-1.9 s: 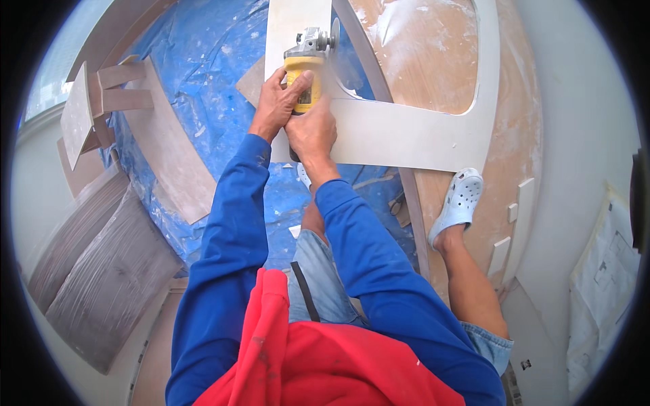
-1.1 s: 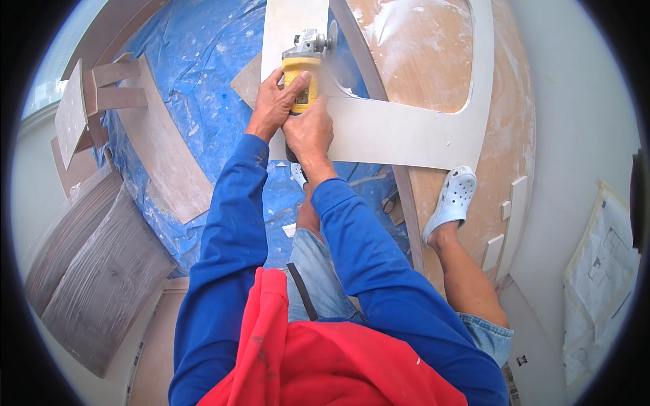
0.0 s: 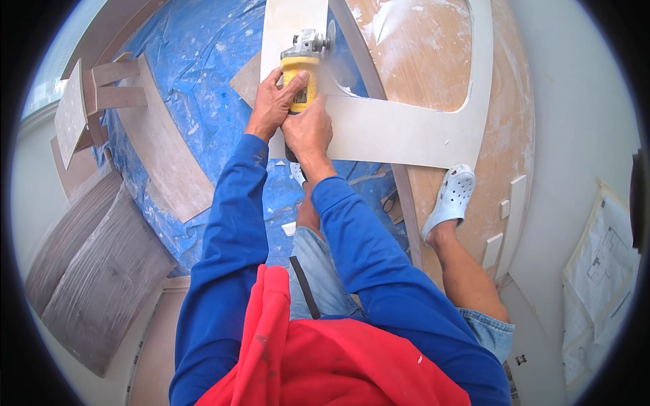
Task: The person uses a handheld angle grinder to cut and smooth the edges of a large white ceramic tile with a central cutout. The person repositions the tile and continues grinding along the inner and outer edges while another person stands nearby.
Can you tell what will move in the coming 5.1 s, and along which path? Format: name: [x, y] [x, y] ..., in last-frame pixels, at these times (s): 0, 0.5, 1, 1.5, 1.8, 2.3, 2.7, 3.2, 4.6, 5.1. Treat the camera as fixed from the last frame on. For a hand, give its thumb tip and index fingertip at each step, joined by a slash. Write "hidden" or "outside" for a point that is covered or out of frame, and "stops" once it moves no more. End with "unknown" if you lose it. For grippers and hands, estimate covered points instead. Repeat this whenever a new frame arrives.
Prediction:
yellow angle grinder: [300, 80] [299, 79] [299, 80] [299, 81] [298, 82] [299, 84] [299, 84] [299, 85] [378, 76] [437, 78]
left hand: [306, 75]/[302, 71] [304, 72]/[302, 71] [305, 75]/[301, 71] [305, 76]/[301, 71] [305, 78]/[300, 73] [306, 78]/[301, 74] [305, 78]/[300, 75] [306, 79]/[300, 76] [316, 75]/[325, 69] [320, 74]/[319, 79]
right hand: [283, 108]/[311, 105] [281, 107]/[310, 103] [281, 107]/[310, 105] [281, 108]/[310, 106] [280, 110]/[310, 107] [280, 113]/[310, 109] [280, 113]/[310, 109] [280, 115]/[311, 112] [366, 112]/[387, 92] [439, 116]/[443, 95]

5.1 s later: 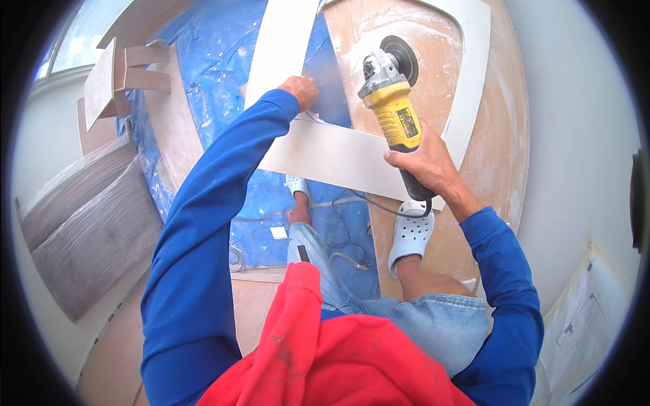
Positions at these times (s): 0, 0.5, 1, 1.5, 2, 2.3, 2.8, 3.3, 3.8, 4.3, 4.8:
yellow angle grinder: [397, 116] [393, 116] [368, 124] [351, 118] stops
left hand: [307, 98]/[307, 102] [348, 126]/[345, 128] [388, 132]/[383, 120] [367, 121]/[363, 117] [361, 117]/[363, 117] stops
right hand: [388, 154]/[404, 133] [393, 155]/[387, 134] [379, 165]/[371, 142] [357, 151]/[357, 137] [352, 151]/[355, 133] stops

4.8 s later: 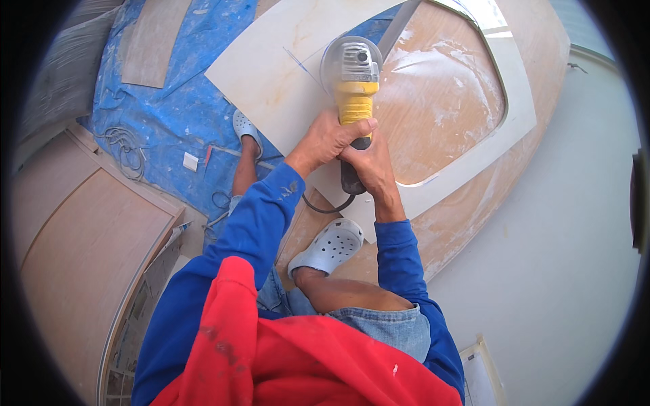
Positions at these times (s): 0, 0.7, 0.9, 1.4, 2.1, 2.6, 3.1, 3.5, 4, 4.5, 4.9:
right hand: [335, 142]/[347, 124] [334, 142]/[344, 125] [333, 142]/[344, 123] [335, 142]/[344, 122] [331, 143]/[344, 123] [326, 144]/[342, 125] [325, 144]/[341, 124] [324, 144]/[341, 125] [324, 145]/[341, 125] [322, 151]/[338, 130] [322, 152]/[338, 130]

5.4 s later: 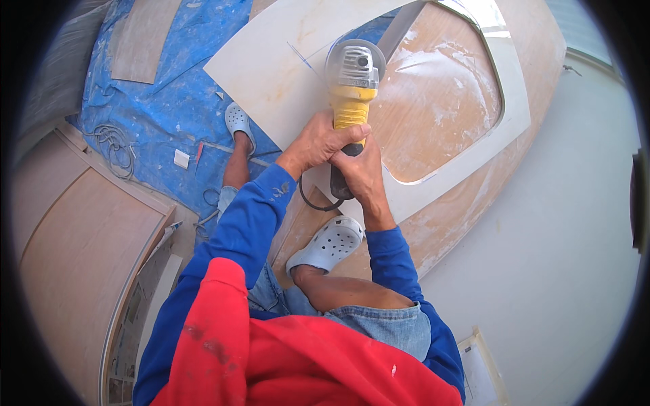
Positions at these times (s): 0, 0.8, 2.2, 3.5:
yellow angle grinder: [350, 112] [350, 112] [349, 111] [369, 99]
left hand: [367, 127]/[363, 127] [366, 127]/[361, 128] [366, 126]/[361, 127] [396, 101]/[388, 112]
right hand: [325, 150]/[340, 130] [324, 151]/[340, 129] [321, 149]/[341, 128] [358, 134]/[353, 132]

